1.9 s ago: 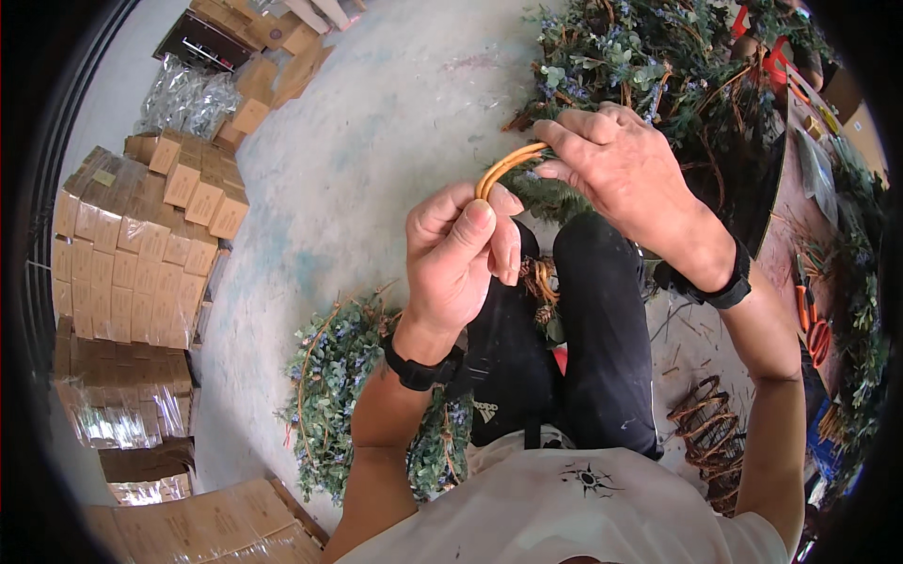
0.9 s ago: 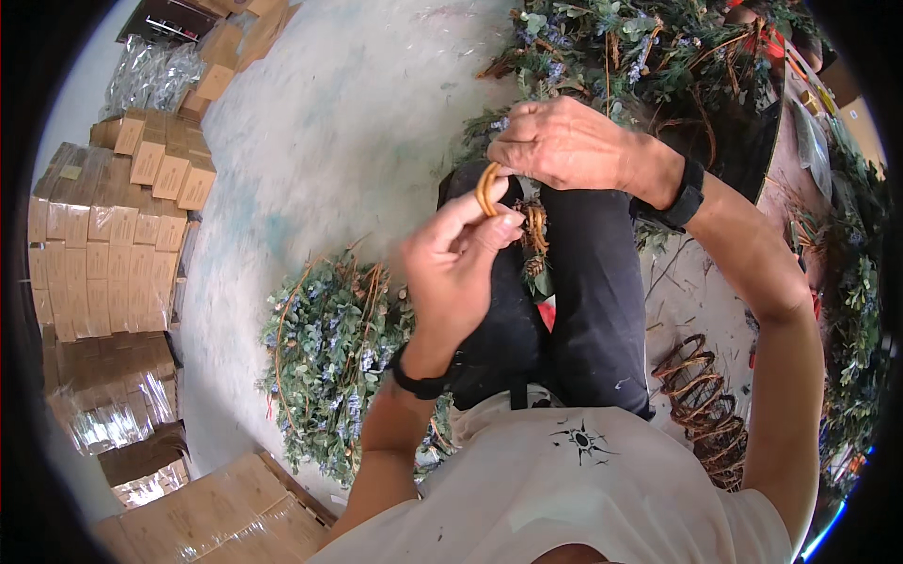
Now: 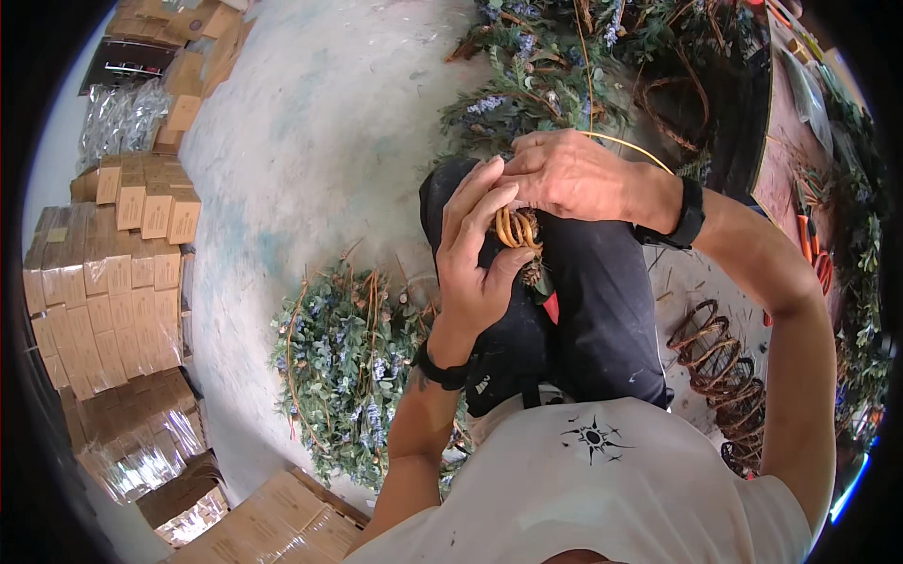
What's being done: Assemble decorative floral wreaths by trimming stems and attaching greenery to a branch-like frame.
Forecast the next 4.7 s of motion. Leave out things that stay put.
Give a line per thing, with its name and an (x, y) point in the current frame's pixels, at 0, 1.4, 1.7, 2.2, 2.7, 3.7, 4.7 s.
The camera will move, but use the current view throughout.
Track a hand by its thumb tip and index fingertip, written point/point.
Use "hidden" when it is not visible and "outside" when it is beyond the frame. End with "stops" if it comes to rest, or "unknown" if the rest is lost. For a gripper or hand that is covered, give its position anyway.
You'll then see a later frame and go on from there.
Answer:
greenery garland with coiled brown vine stem: (519, 228) (516, 236) (523, 236) (510, 243) (501, 247) (509, 240) (522, 236)
thin brown tie wire: hidden hidden hidden hidden hidden (841, 169) (690, 213)
left hand: (531, 237)/(501, 189) (538, 248)/(513, 227) (542, 255)/(515, 225) (502, 244)/(484, 218) (492, 255)/(472, 225) (498, 254)/(484, 223) (530, 261)/(499, 222)
right hand: (523, 203)/(504, 192) (540, 256)/(500, 229) (550, 267)/(509, 253) (676, 246)/(659, 216) (827, 228)/(821, 206) (842, 173)/(845, 159) (664, 229)/(644, 208)

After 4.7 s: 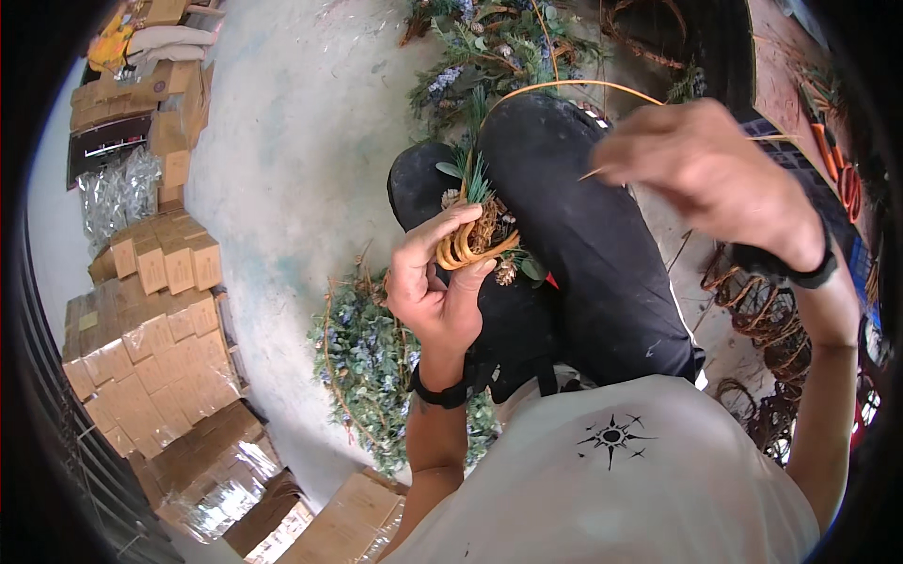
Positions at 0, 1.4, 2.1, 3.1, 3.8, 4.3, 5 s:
thin brown tie wire: (677, 152) (559, 157) (543, 206) (545, 209) (546, 199) (552, 202) (560, 207)
left hand: (494, 251)/(451, 216) (521, 244)/(464, 244) (533, 242)/(471, 231) (531, 241)/(468, 226) (523, 237)/(468, 215) (522, 236)/(466, 214) (520, 233)/(473, 237)
right hand: (649, 178)/(616, 159) (556, 195)/(507, 208) (559, 214)/(523, 206) (561, 210)/(509, 202) (570, 197)/(505, 206) (574, 194)/(510, 203) (614, 240)/(565, 214)

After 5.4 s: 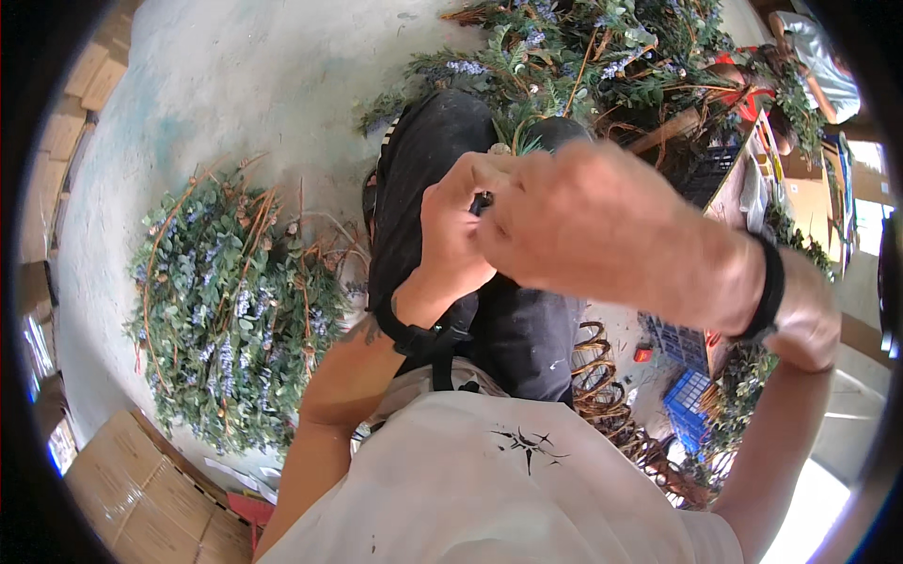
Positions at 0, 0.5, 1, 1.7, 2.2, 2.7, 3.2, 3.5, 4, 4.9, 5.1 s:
greenery garland with coiled brown vine stem: (519, 144) (517, 196) (510, 187) (538, 188) (523, 189) (523, 197) (506, 188) (486, 184) (485, 183) (481, 183) (504, 182)
orange-handled pliers: (712, 286) (712, 286) (712, 286) (712, 286) (712, 286) (712, 286) (712, 286) (712, 286) (712, 286) (703, 278) (732, 301)
thin brown tie wire: (544, 197) (508, 172) (515, 216) (529, 224) (528, 175) (539, 231) (513, 225) hidden hidden hidden hidden
left hand: (543, 207)/(508, 189) (538, 224)/(502, 190) (510, 208)/(510, 168) (541, 219)/(540, 184) (533, 217)/(525, 178) (531, 224)/(533, 186) (515, 241)/(491, 190) (498, 214)/(492, 209) (723, 301)/(722, 279) (698, 271)/(693, 259) (715, 304)/(699, 302)
right hand: (540, 223)/(542, 214) (547, 159)/(542, 156) (552, 244)/(556, 227) (532, 297)/(542, 293) (544, 183)/(546, 178) (570, 209)/(553, 175) (518, 218)/(504, 176) (501, 215)/(492, 168) (465, 203)/(455, 159) (482, 233)/(479, 197) (509, 215)/(507, 176)

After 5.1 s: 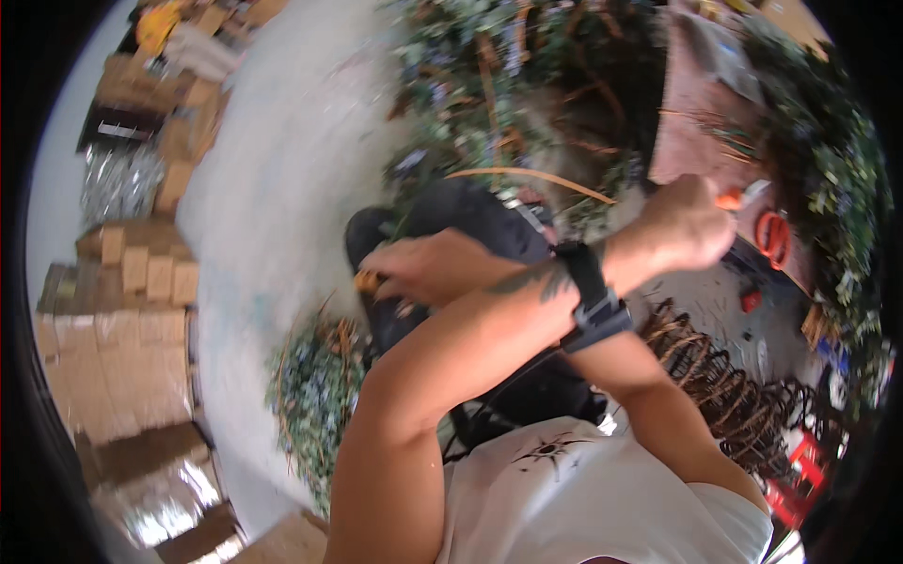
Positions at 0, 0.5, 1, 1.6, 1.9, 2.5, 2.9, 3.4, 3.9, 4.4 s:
greenery garland with coiled brown vine stem: (372, 279) (386, 268) (389, 264) (391, 267) (394, 274) (405, 272) (400, 276) (439, 258) (447, 258) (446, 250)
orange-handled pliers: (734, 199) (355, 363) (382, 327) (385, 329) (378, 330) (380, 329) (363, 321) (379, 271) (386, 268) (381, 277)
thin brown tie wire: hidden (393, 290) (402, 287) (403, 287) (408, 295) (419, 302) (398, 302) (423, 267) (446, 261) (430, 267)
left hand: (710, 219)/(700, 228) (388, 376)/(390, 360) (403, 340)/(382, 338) (407, 338)/(381, 342) (399, 345)/(370, 344) (388, 353)/(365, 345) (357, 328)/(342, 331) (374, 283)/(360, 281) (378, 273)/(377, 272) (358, 269)/(360, 266)
right hand: (390, 296)/(375, 273) (396, 287)/(379, 254) (401, 287)/(385, 251) (402, 291)/(385, 254) (413, 306)/(377, 265) (409, 296)/(399, 284) (414, 312)/(388, 265) (447, 278)/(436, 242) (453, 273)/(445, 240) (453, 274)/(445, 239)

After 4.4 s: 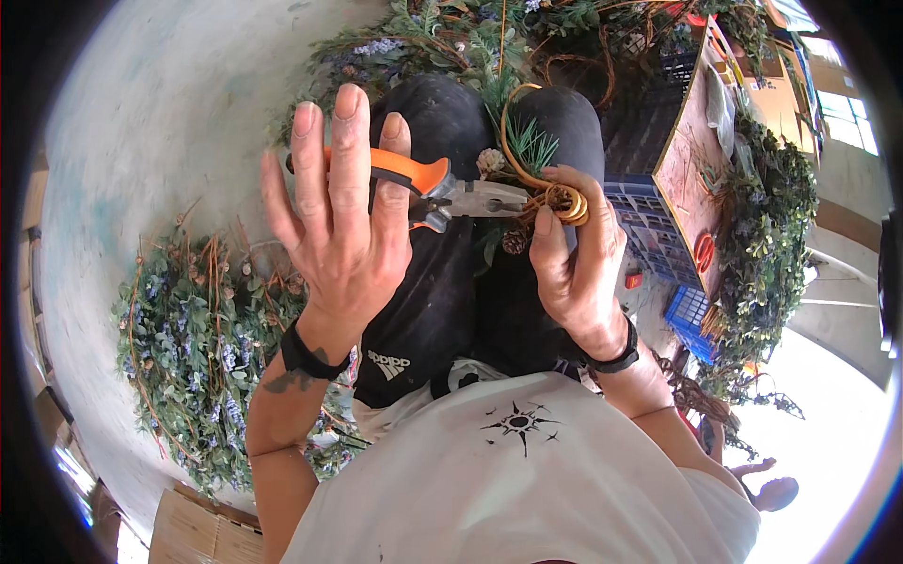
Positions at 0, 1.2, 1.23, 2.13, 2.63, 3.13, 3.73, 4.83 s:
orange-handled pliers: (435, 192) (445, 176) (444, 176) (424, 209) (434, 188) (456, 188) (420, 192) (451, 212)
left hand: (380, 167)/(378, 161) (397, 140)/(411, 91) (400, 137)/(413, 88) (412, 253)/(362, 257) (381, 149)/(377, 126) (386, 154)/(376, 165) (386, 221)/(379, 190) (420, 210)/(399, 186)
right hand: (536, 218)/(551, 173) (524, 206)/(546, 168) (524, 207)/(546, 168) (524, 221)/(541, 173) (524, 228)/(544, 178) (528, 228)/(546, 177) (530, 228)/(546, 175) (535, 237)/(539, 176)

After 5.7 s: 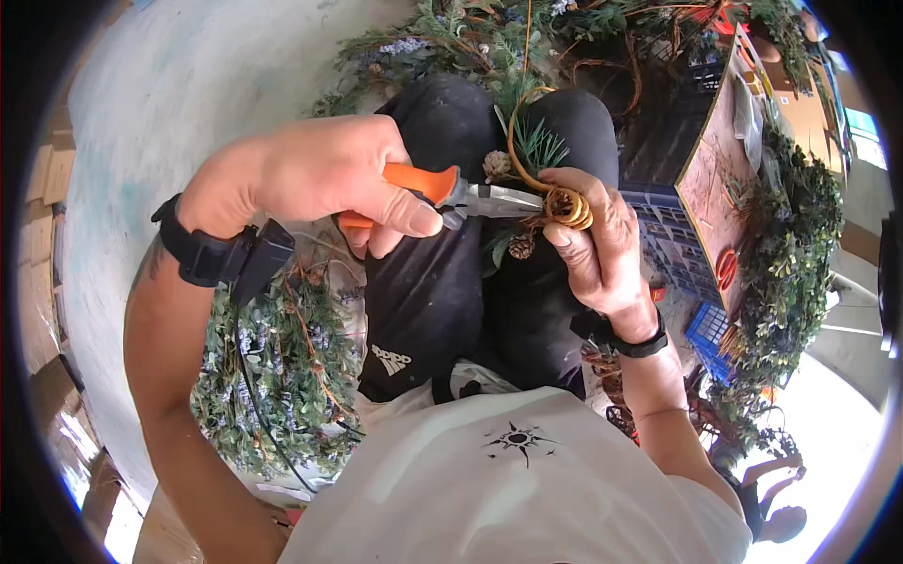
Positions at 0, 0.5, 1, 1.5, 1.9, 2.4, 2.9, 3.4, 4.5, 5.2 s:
greenery garland with coiled brown vine stem: (542, 189) (542, 193) (552, 190) (558, 189) (565, 188) (562, 192) (564, 190) (543, 183) (510, 173) (770, 1)
orange-handled pliers: (449, 196) (460, 245) (493, 263) (504, 265) (488, 243) (496, 257) (511, 258) (472, 243) (730, 174) (789, 264)
thin brown tie wire: (542, 210) (534, 212) (555, 204) (562, 203) (565, 201) (563, 204) (570, 206) hidden hidden hidden
left hand: (427, 239)/(387, 239) (469, 288)/(447, 272) (500, 308)/(472, 300) (519, 303)/(486, 296) (499, 277)/(474, 306) (508, 290)/(483, 300) (524, 288)/(492, 292) (492, 270)/(465, 264) (507, 206)/(513, 167) unknown
right hand: (536, 232)/(550, 175) (537, 235)/(553, 180) (548, 235)/(560, 181) (554, 236)/(566, 179) (566, 233)/(571, 180) (565, 241)/(574, 182) (567, 238)/(576, 182) (549, 255)/(572, 191) (693, 191)/(706, 142) (490, 157)/(607, 32)

